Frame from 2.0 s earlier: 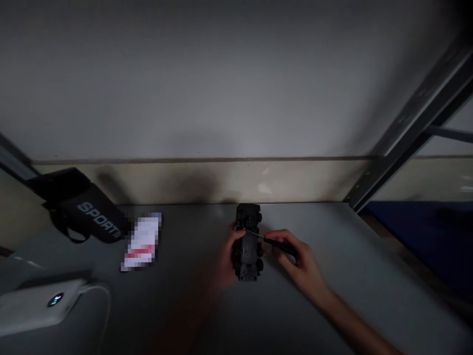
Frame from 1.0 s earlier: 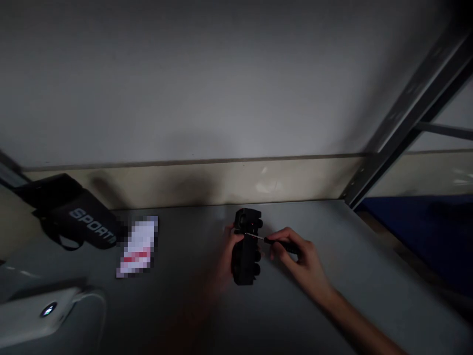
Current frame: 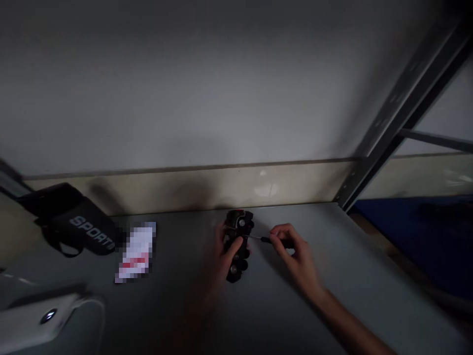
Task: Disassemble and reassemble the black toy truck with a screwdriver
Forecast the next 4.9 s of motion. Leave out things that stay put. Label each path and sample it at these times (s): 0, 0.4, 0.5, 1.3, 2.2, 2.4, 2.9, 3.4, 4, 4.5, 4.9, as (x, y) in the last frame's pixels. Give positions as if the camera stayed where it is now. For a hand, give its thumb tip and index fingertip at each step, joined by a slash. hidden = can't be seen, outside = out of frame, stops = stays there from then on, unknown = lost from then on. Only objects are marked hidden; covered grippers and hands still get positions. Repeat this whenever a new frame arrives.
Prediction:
left hand: (243, 235)/(231, 222) (239, 235)/(224, 222) (240, 236)/(224, 222) (239, 234)/(221, 225) (240, 235)/(227, 224) (241, 234)/(227, 224) (240, 234)/(227, 226) stops

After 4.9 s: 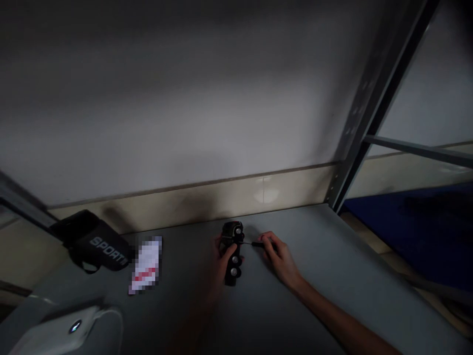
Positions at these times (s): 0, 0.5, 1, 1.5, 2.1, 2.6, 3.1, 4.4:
black-handled screwdriver: (258, 245) (257, 241) (257, 243) (257, 244) (253, 247) (252, 252) (253, 254) (255, 266)
left hand: (238, 242)/(227, 237) (237, 242)/(226, 237) (237, 241)/(226, 237) (237, 243)/(227, 238) (234, 241)/(225, 236) (232, 244)/(223, 233) (231, 244)/(223, 232) (225, 237)/(219, 231)
right hand: (263, 237)/(259, 243) (259, 240)/(259, 241) (261, 238)/(258, 238) (261, 236)/(257, 240) (254, 250)/(256, 251) (252, 247)/(257, 261) (253, 246)/(253, 270) (258, 237)/(259, 245)

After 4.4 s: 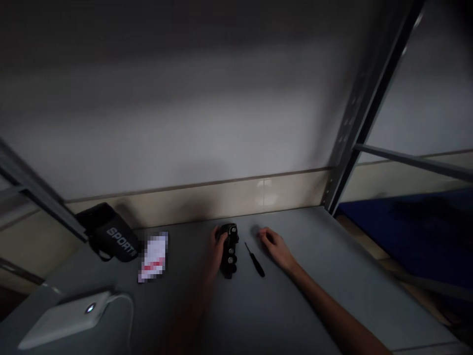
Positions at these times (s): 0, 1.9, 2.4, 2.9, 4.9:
right hand: (258, 233)/(259, 241) (265, 241)/(262, 242) (264, 241)/(262, 242) (265, 241)/(261, 242) (248, 259)/(258, 261)

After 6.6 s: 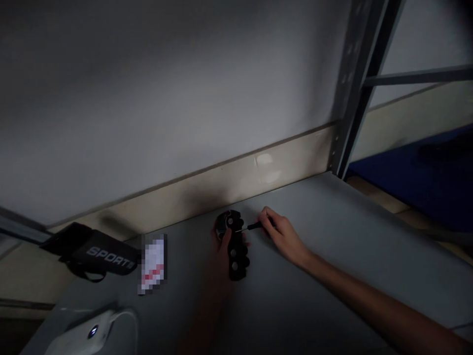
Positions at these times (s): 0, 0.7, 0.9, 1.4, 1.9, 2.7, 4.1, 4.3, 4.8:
right hand: (257, 216)/(261, 228) (255, 219)/(256, 218) (255, 220)/(255, 218) (255, 219)/(255, 219) (255, 218)/(255, 220) (257, 215)/(256, 219) (255, 219)/(255, 224) stops

